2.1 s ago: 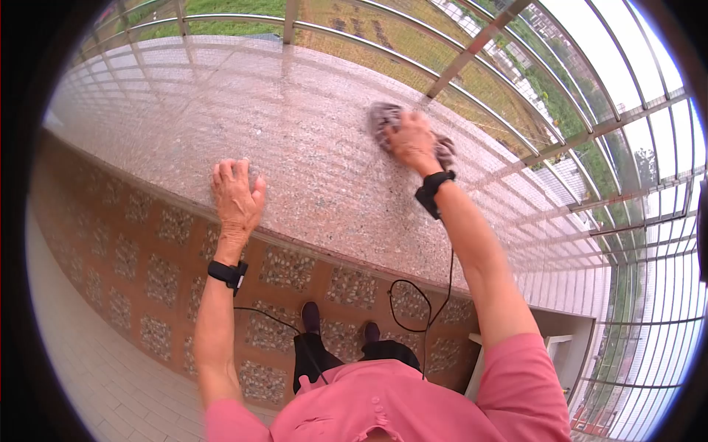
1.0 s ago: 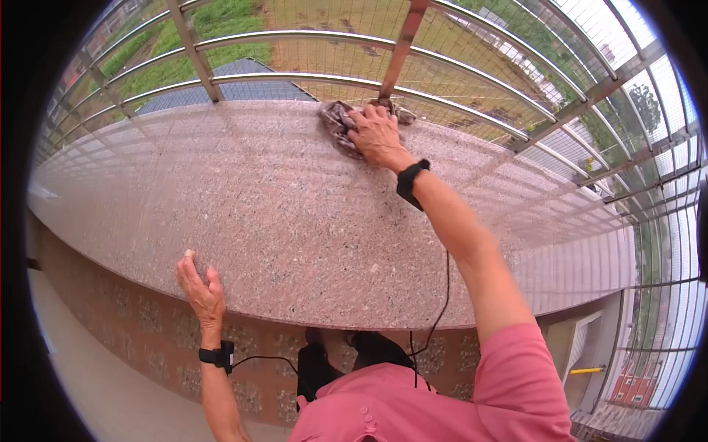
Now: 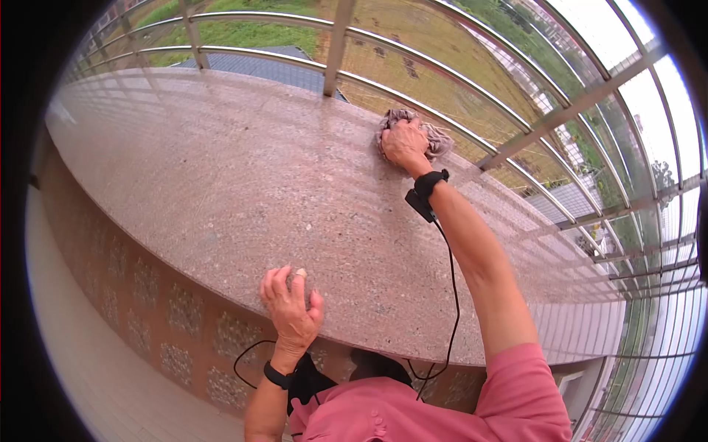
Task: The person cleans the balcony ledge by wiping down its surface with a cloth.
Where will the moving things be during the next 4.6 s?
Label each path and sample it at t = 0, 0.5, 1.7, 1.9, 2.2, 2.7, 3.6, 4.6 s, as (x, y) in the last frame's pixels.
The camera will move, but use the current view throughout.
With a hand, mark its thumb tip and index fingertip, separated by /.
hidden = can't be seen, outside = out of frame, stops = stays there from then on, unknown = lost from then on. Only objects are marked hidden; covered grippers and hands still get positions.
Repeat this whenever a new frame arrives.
striped gray-brown cloth: (413, 134) (348, 145) (354, 194) (305, 236) (303, 188) (289, 119) (245, 224) (212, 168)
left hand: (313, 292)/(300, 271) (314, 291)/(294, 268) (302, 296)/(288, 273) (293, 307)/(280, 278) (237, 259)/(223, 240) (242, 259)/(230, 242) (219, 260)/(195, 242) (217, 262)/(210, 248)
right hand: (384, 130)/(401, 126) (326, 157)/(337, 140) (328, 215)/(336, 181) (301, 277)/(281, 244) (288, 194)/(277, 169) (274, 104)/(286, 89) (239, 266)/(231, 222) (186, 193)/(198, 160)

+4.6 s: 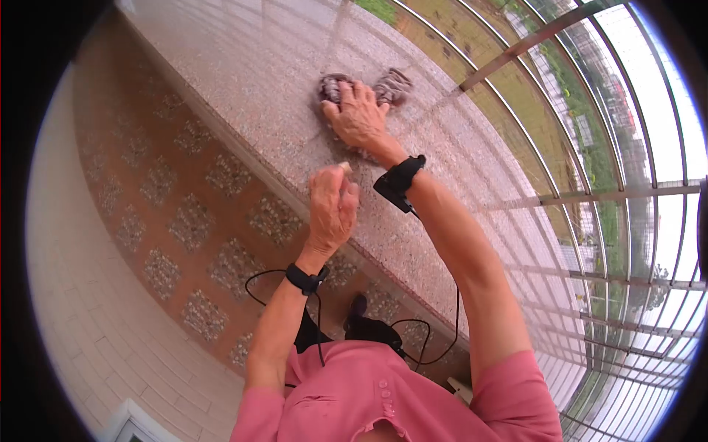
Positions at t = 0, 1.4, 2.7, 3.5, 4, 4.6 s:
striped gray-brown cloth: (361, 95) (492, 322) (365, 204) (321, 157) (321, 158) (278, 119)
left hand: (353, 185)/(347, 168) (483, 367)/(494, 350) (345, 246)/(353, 216) (310, 197)/(311, 162) (306, 217)/(313, 177) (253, 157)/(262, 123)
right hand: (323, 103)/(343, 80) (474, 342)/(486, 327) (325, 214)/(334, 186) (286, 176)/(295, 143) (289, 174)/(298, 151) (246, 131)/(263, 107)

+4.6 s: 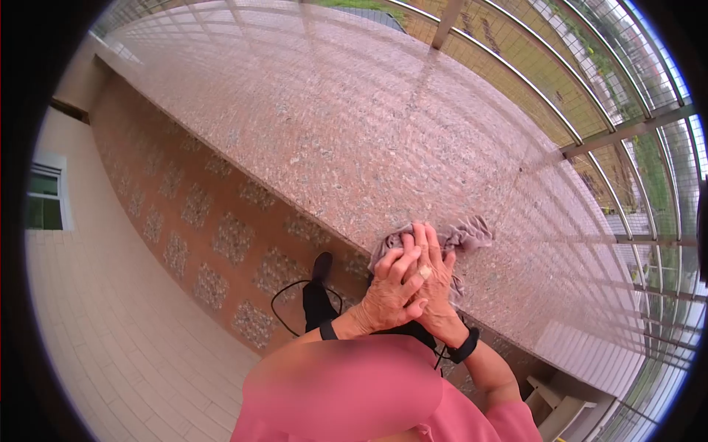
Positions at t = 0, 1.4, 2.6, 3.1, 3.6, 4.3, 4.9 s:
striped gray-brown cloth: (431, 245) (454, 200) (430, 167) (458, 109) (384, 157) (410, 79) (345, 41)
left hand: (422, 298)/(427, 265) (365, 206)/(369, 179) (330, 189)/(332, 164) (336, 190)/(333, 165) (330, 188)/(330, 167) (308, 164)/(300, 146) (307, 164)/(299, 146)
right hand: (397, 260)/(407, 230) (449, 213)/(467, 176) (429, 172)/(458, 136) (464, 79)/(485, 77) (370, 189)/(361, 157) (390, 62)/(402, 45) (319, 32)/(329, 14)

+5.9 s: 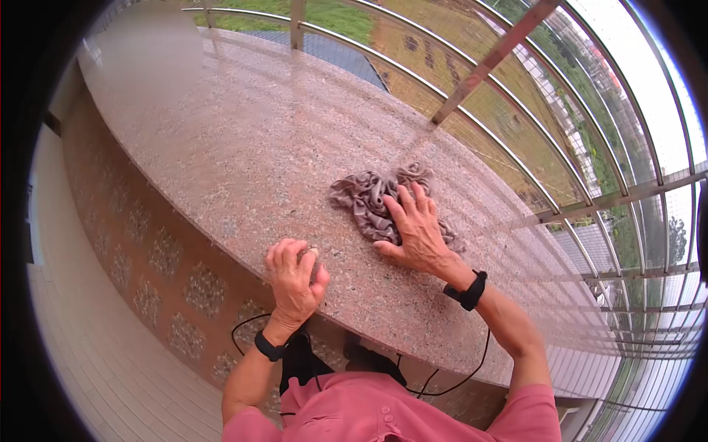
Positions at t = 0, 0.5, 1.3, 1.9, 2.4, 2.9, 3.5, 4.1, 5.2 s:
striped gray-brown cloth: (387, 203) (288, 114) (368, 222) (419, 266) (277, 223) (197, 156) (189, 190) (285, 254) (490, 365)
left hand: (320, 266)/(313, 251) (316, 268)/(309, 253) (318, 273)/(309, 264) (317, 272)/(303, 252) (265, 298)/(251, 271) (237, 314)/(226, 298) (213, 316)/(206, 302) (243, 284)/(263, 270) (447, 378)/(456, 375)
right hand: (376, 240)/(387, 194) (275, 116)/(284, 88) (389, 248)/(382, 216) (413, 299)/(414, 268) (284, 256)/(265, 222) (191, 166)/(181, 146) (173, 223)/(169, 214) (288, 304)/(273, 297) (474, 381)/(474, 378)

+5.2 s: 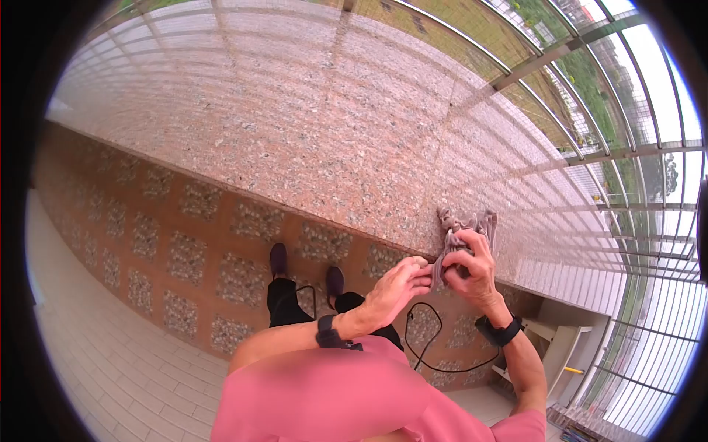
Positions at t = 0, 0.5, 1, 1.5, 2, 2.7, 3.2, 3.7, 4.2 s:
striped gray-brown cloth: (465, 240) (366, 186) (239, 120) (213, 76) (229, 36) (232, 21) (166, 45) (151, 53) outside
left hand: (413, 263)/(425, 260) (177, 165)/(178, 152) (154, 132)/(149, 116) (155, 132)/(150, 117) (148, 140)/(144, 121) (102, 110)/(99, 100) stops
right hand: (450, 266)/(447, 258) (332, 195)/(324, 186) (217, 133)/(212, 123) (191, 72)/(189, 70) (208, 26)/(207, 26) (218, 7)/(218, 7) (143, 65)/(144, 53) (147, 68)/(142, 60) (229, 6)/outside

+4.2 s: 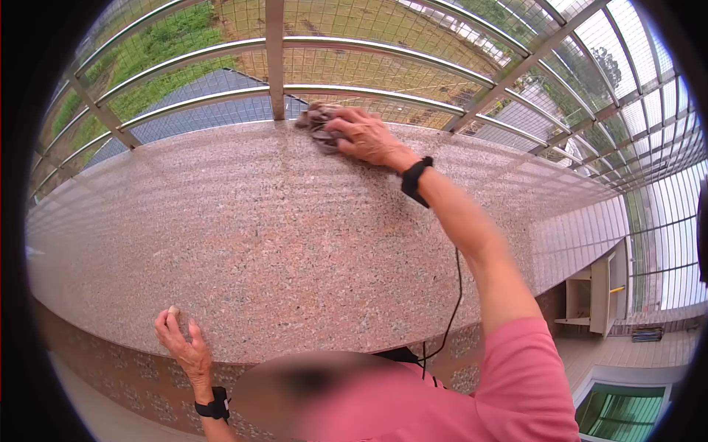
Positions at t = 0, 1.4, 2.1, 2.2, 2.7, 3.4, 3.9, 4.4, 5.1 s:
striped gray-brown cloth: (332, 127) (197, 147) (130, 174) (140, 169) (249, 160) (143, 202) (126, 209) (174, 284) (141, 172)
left hand: (190, 321)/(173, 307) (193, 325)/(174, 310) (189, 327)/(171, 312) (188, 327)/(171, 312) (189, 326)/(171, 312) (188, 325)/(173, 313) (182, 331)/(165, 319) (172, 333)/(153, 322) (178, 329)/(160, 317)
right hand: (342, 140)/(330, 127) (176, 161)/(173, 150) (122, 192)/(117, 176) (133, 189)/(126, 171) (252, 192)/(241, 158) (144, 228)/(130, 214) (123, 242)/(112, 220) (207, 316)/(180, 303) (142, 194)/(137, 172)

